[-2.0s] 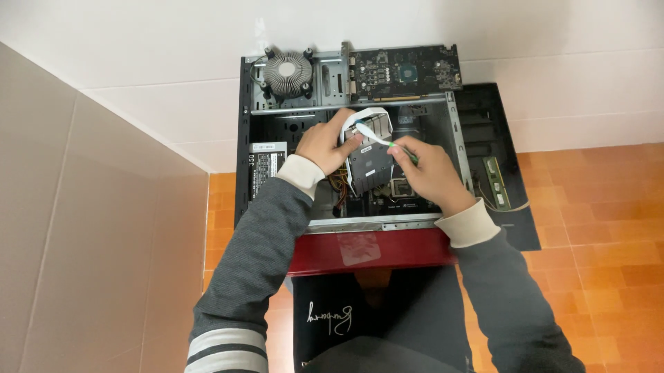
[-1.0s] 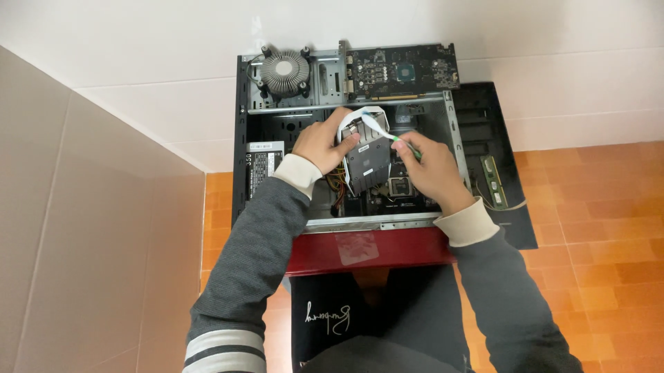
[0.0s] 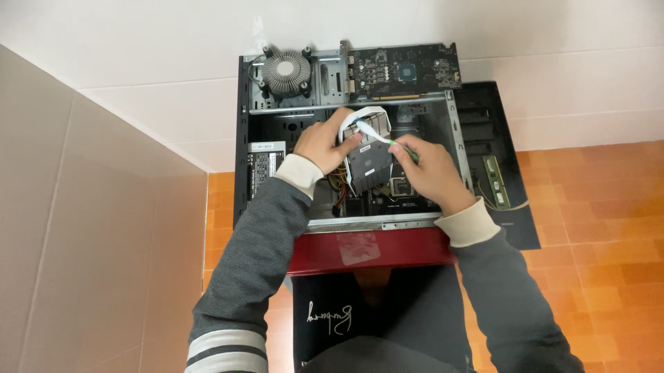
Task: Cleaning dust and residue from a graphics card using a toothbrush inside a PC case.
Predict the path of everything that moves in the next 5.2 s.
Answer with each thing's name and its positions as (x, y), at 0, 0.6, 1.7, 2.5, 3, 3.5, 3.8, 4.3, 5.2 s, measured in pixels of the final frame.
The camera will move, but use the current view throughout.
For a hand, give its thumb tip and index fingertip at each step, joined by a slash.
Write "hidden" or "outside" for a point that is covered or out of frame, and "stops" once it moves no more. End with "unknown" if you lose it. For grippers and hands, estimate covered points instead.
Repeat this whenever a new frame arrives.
white graphics card cooler with metal heatsink: (366, 151) (369, 151) (368, 150) (367, 150) (366, 151) (366, 150) (367, 150) (370, 151) (374, 124)
white and green toothbrush: (391, 143) (399, 138) (397, 139) (393, 140) (389, 144) (390, 144) (389, 144) (397, 137) (435, 117)
left hand: (360, 137)/(355, 122) (360, 138)/(356, 122) (359, 137)/(356, 121) (359, 138)/(357, 119) (359, 138)/(356, 119) (359, 137)/(356, 118) (359, 138)/(356, 119) (360, 137)/(357, 119) (343, 110)/(340, 93)
right hand: (394, 149)/(390, 153) (398, 147)/(392, 151) (399, 145)/(392, 151) (395, 148)/(390, 151) (394, 150)/(388, 152) (393, 148)/(388, 152) (393, 149)/(388, 152) (401, 141)/(394, 150) (402, 148)/(429, 138)

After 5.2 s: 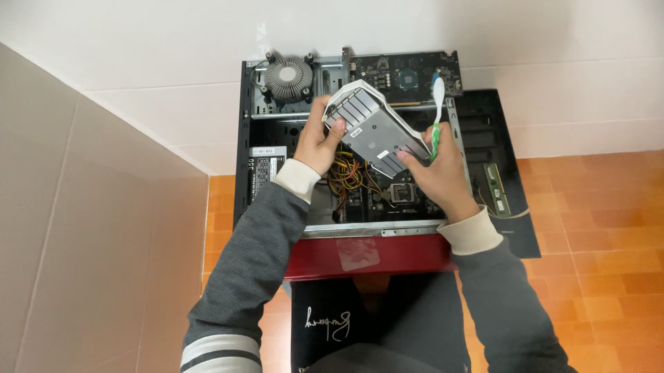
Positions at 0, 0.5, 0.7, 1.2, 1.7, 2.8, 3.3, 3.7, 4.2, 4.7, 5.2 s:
white graphics card cooler with metal heatsink: (376, 130) (378, 132) (374, 143) (373, 150) (378, 150) (371, 133) stops
white and green toothbrush: (437, 124) (440, 131) (424, 139) (418, 143) (448, 125) (393, 153) (392, 155) (388, 157) (392, 154) (401, 144) (404, 143)
left hand: (345, 116)/(342, 99) (344, 127)/(339, 98) (363, 145)/(346, 105) (366, 163)/(363, 132) (374, 166)/(362, 145) (365, 149)/(350, 132) stops
right hand: (403, 154)/(430, 144) (399, 152)/(428, 148) (396, 157)/(420, 154) (396, 159)/(417, 159) (403, 148)/(433, 139) (395, 157)/(393, 165) (394, 160)/(393, 170) (392, 161)/(391, 169) (395, 158)/(391, 166) (402, 149)/(396, 157) (407, 146)/(402, 155)

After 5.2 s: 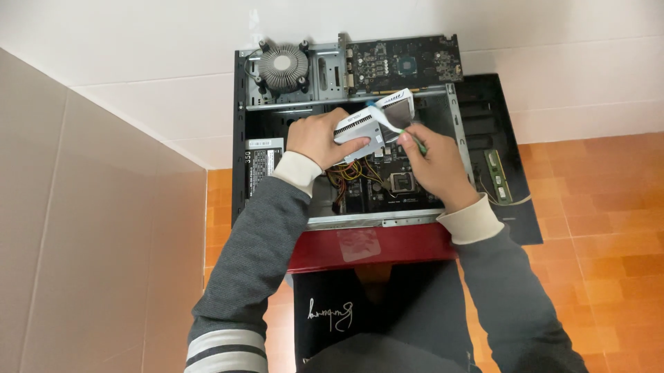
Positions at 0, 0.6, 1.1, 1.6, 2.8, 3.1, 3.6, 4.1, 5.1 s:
white graphics card cooler with metal heatsink: (367, 127) (365, 121) (366, 118) (367, 113) (377, 127) (375, 136) (369, 141) stops
white and green toothbrush: (402, 132) (401, 128) (405, 126) (406, 126) (431, 119) (422, 121) (420, 120) (395, 138) (403, 131)
left hand: (364, 143)/(347, 125) (364, 132)/(344, 120) (364, 129)/(345, 119) (363, 125)/(346, 116) (375, 150)/(358, 133) (375, 150)/(360, 132) (369, 140)/(360, 111) (367, 138)/(354, 111) (366, 138)/(352, 121)
right hand: (405, 135)/(399, 144) (402, 134)/(398, 144) (406, 133)/(400, 144) (409, 130)/(403, 143) (399, 143)/(419, 136) (394, 145)/(413, 136) (392, 147)/(413, 138) (398, 142)/(401, 160) (403, 136)/(406, 155)

